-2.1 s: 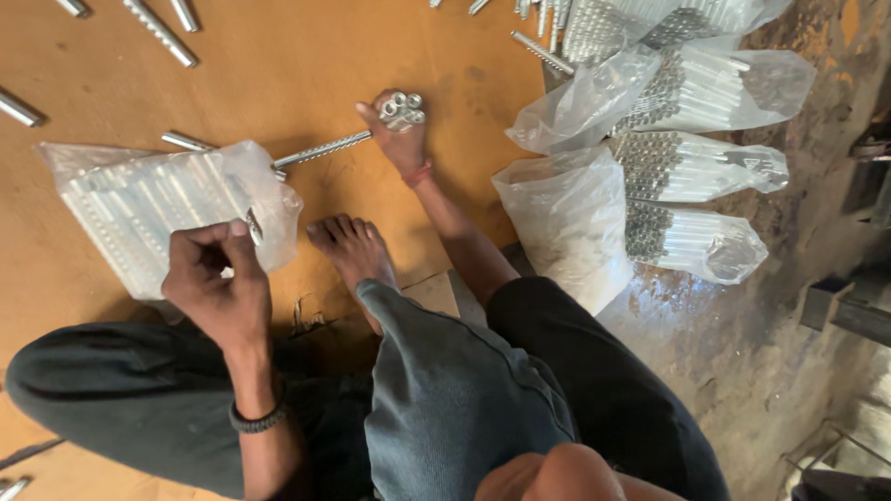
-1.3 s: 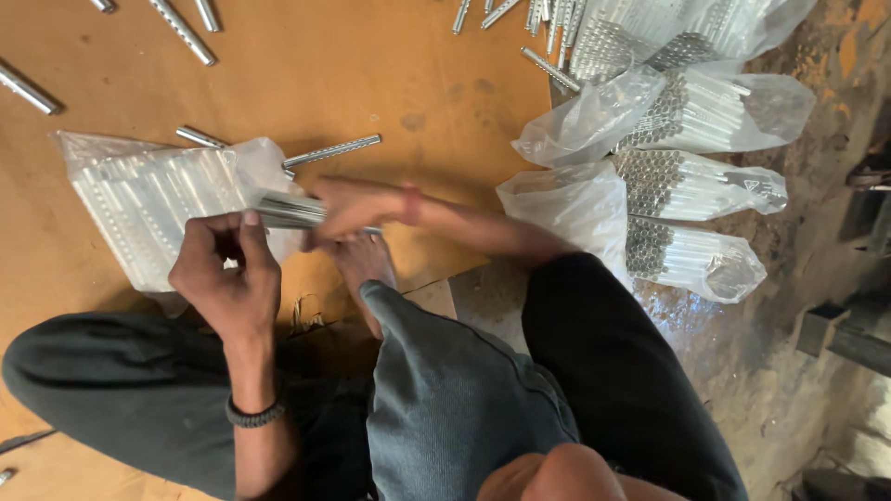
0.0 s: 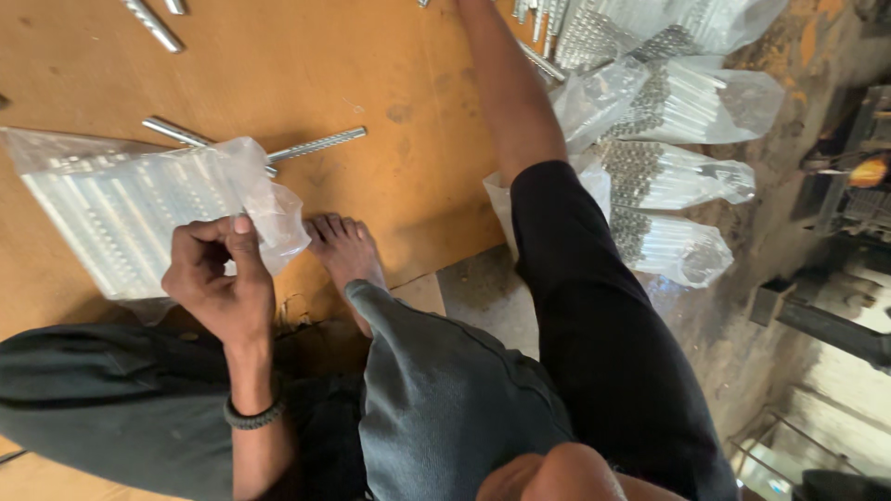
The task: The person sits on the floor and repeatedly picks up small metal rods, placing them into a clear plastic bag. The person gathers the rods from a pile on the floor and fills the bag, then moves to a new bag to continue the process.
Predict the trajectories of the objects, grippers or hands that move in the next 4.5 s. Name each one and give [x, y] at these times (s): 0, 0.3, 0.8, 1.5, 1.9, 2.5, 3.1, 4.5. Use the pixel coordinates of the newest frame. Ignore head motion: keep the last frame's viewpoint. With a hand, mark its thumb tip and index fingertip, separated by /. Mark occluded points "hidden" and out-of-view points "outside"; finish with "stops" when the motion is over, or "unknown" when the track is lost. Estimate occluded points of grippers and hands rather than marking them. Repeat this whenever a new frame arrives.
clear plastic bag of metal rods: [146, 212] [157, 245] [177, 264] [191, 272] [194, 274] [201, 279] [200, 283] [205, 290]
bunch of perforated metal rods: hidden hidden [436, 69] [448, 138] [410, 143] [416, 177] [399, 192] [321, 271]
left hand: [240, 219]/[234, 238] [241, 245]/[236, 263] [252, 258]/[246, 276] [270, 265]/[262, 281] [274, 267]/[267, 280] [278, 271]/[270, 285] [279, 276]/[274, 289] [279, 283]/[274, 296]
right hand: [423, 30]/[433, 27] [449, 20]/[459, 23] [407, 36]/[424, 39] [420, 131]/[429, 127] [390, 155]/[395, 142] [381, 196]/[387, 178] [363, 190]/[377, 190] [287, 295]/[270, 273]

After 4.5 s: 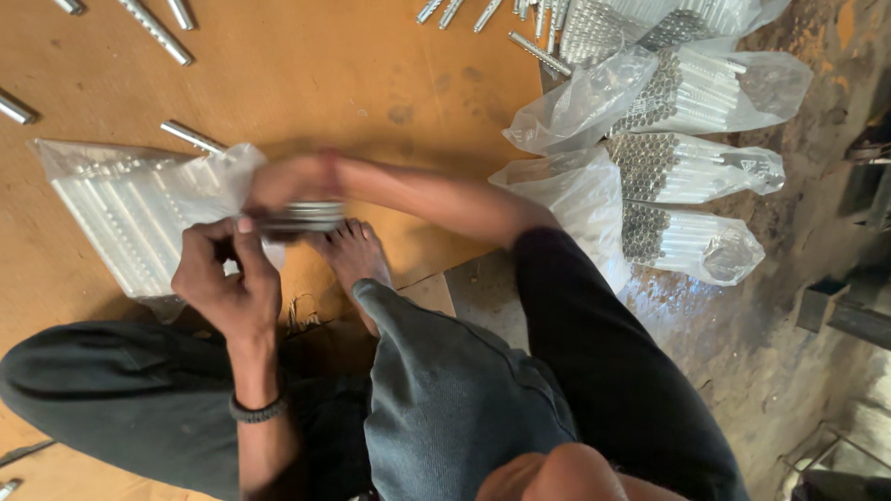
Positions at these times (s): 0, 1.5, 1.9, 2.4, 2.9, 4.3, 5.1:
clear plastic bag of metal rods: [146, 216] [168, 253] [237, 214] [230, 257] [226, 290] stops
bunch of perforated metal rods: hidden hidden hidden hidden hidden [113, 72] [222, 160]
left hand: [237, 217]/[232, 232] [28, 340]/[30, 370] [202, 286]/[106, 310] [179, 355]/[171, 379] [145, 394]/[117, 392] outside [39, 162]/outside
right hand: [256, 239]/[241, 219] [226, 199]/[181, 197] [277, 178]/[248, 172] [263, 205]/[231, 196] [275, 179]/[269, 173] [58, 67]/outside [157, 130]/[184, 125]

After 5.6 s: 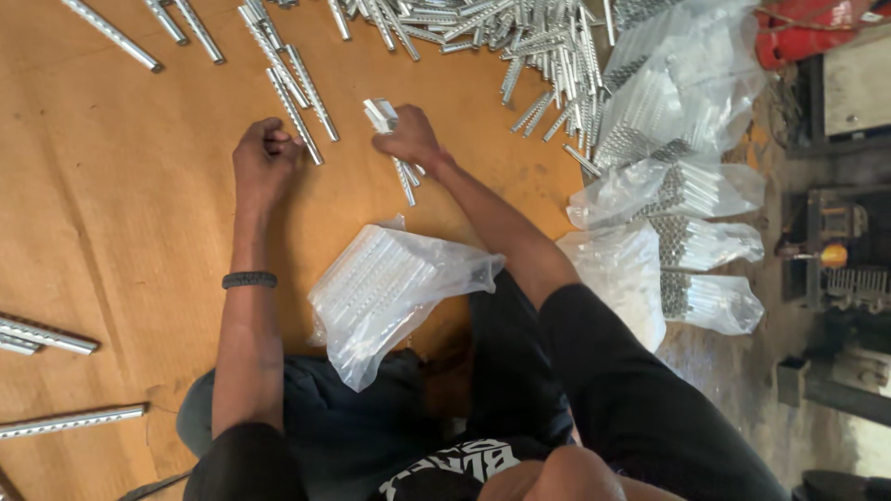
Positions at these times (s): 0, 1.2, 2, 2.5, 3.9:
clear plastic bag of metal rods: [387, 289] [387, 289] [368, 313] [373, 311] [396, 294]
bunch of perforated metal rods: [394, 145] [476, 200] [467, 326] [447, 329] hidden
left hand: [302, 134]/[282, 117] [369, 206]/[359, 194] [384, 274]/[384, 263] [390, 280]/[392, 268] outside
right hand: [378, 134]/[390, 133] [447, 190]/[461, 200] [415, 343]/[438, 338] [408, 329]/[425, 325] [275, 69]/[266, 30]

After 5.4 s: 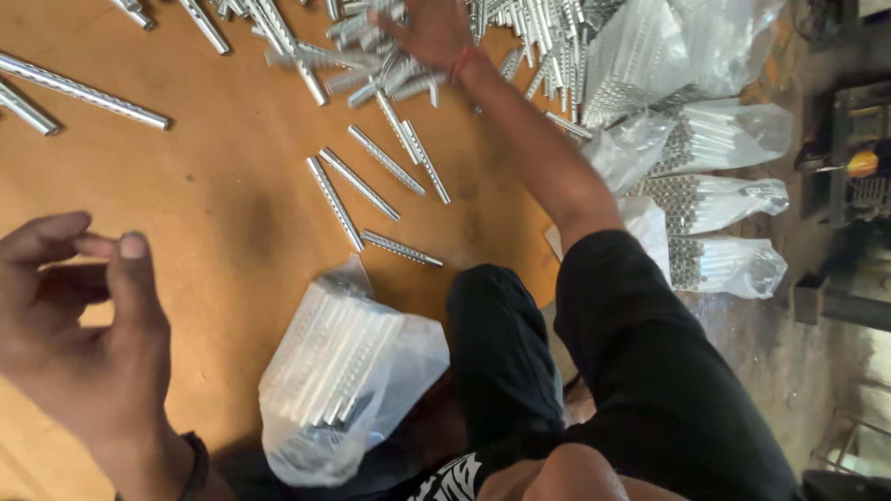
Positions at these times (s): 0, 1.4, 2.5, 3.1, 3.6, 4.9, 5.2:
clear plastic bag of metal rods: [345, 373] [345, 373] [332, 400] [347, 401] [353, 393] [365, 385] [364, 383]
bunch of perforated metal rods: hidden [522, 164] [561, 297] [393, 437] hidden hidden hidden
bunch of perforated metal rods: hidden hidden hidden hidden hidden [357, 196] [355, 227]
left hand: [130, 253]/[88, 242] [152, 410]/[113, 399] [376, 434]/[363, 400] [296, 437]/[297, 422] [311, 441]/[314, 423] [289, 454]/[294, 427] [289, 465]/[296, 434]

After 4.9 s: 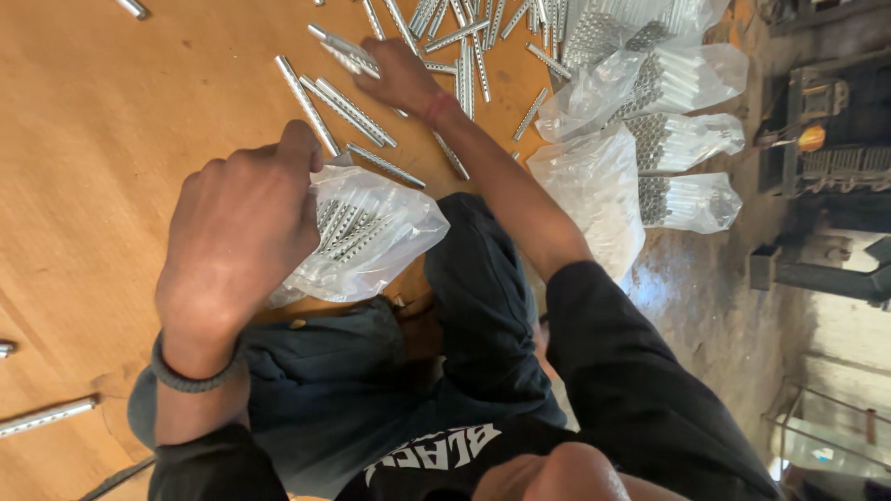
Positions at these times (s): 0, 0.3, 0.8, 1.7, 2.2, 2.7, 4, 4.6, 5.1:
clear plastic bag of metal rods: [355, 234] [355, 235] [365, 234] [343, 257] [323, 275] [330, 269] [359, 239] [359, 222] [361, 224]
bunch of perforated metal rods: [351, 56] [348, 92] [409, 86] [459, 216] [386, 218] hidden hidden hidden hidden
bunch of perforated metal rods: hidden hidden hidden hidden hidden hidden [308, 68] [368, 47] [356, 65]
left hand: [294, 185]/[300, 159] [295, 191]/[302, 161] [301, 187]/[311, 161] [304, 189]/[299, 183] [315, 182]/[299, 176] [305, 204]/[295, 193] [304, 186]/[299, 184] [303, 176]/[296, 173] [312, 175]/[301, 174]
right hand: [348, 87]/[357, 67] [352, 118]/[359, 94] [376, 87]/[386, 77] [391, 189]/[416, 201] [342, 230]/[339, 214] [351, 252]/[314, 219] [309, 86]/[320, 64] [325, 51]/[331, 46] [315, 62]/[329, 62]

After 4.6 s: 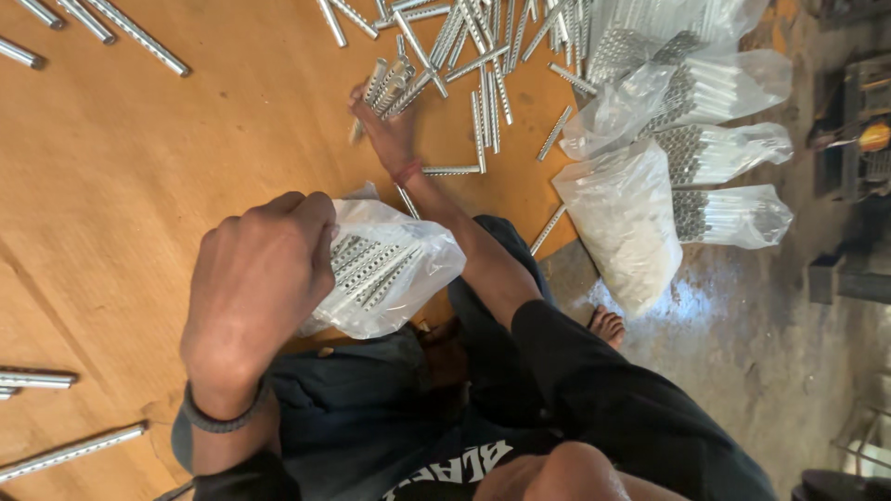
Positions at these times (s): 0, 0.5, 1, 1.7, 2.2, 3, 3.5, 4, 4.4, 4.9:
clear plastic bag of metal rods: [379, 267] [379, 267] [372, 277] [367, 298] [367, 266] stops
bunch of perforated metal rods: [388, 90] [378, 107] [472, 171] hidden hidden hidden hidden hidden hidden hidden
bunch of perforated metal rods: hidden hidden hidden hidden hidden [400, 112] [332, 37] [327, 5] [381, 32] [373, 96]
left hand: [322, 233]/[316, 230] [331, 231]/[321, 231] [327, 239]/[318, 240] [341, 264]/[331, 247] [304, 211]/[269, 195] [295, 196]/[261, 180] [290, 186]/[253, 171] [300, 180]/[264, 163] [276, 179]/[238, 161] [288, 175]/[250, 157]
right hand: [348, 97]/[354, 92] [339, 108]/[352, 107] [404, 170]/[424, 168] [389, 280]/[355, 249] unknown

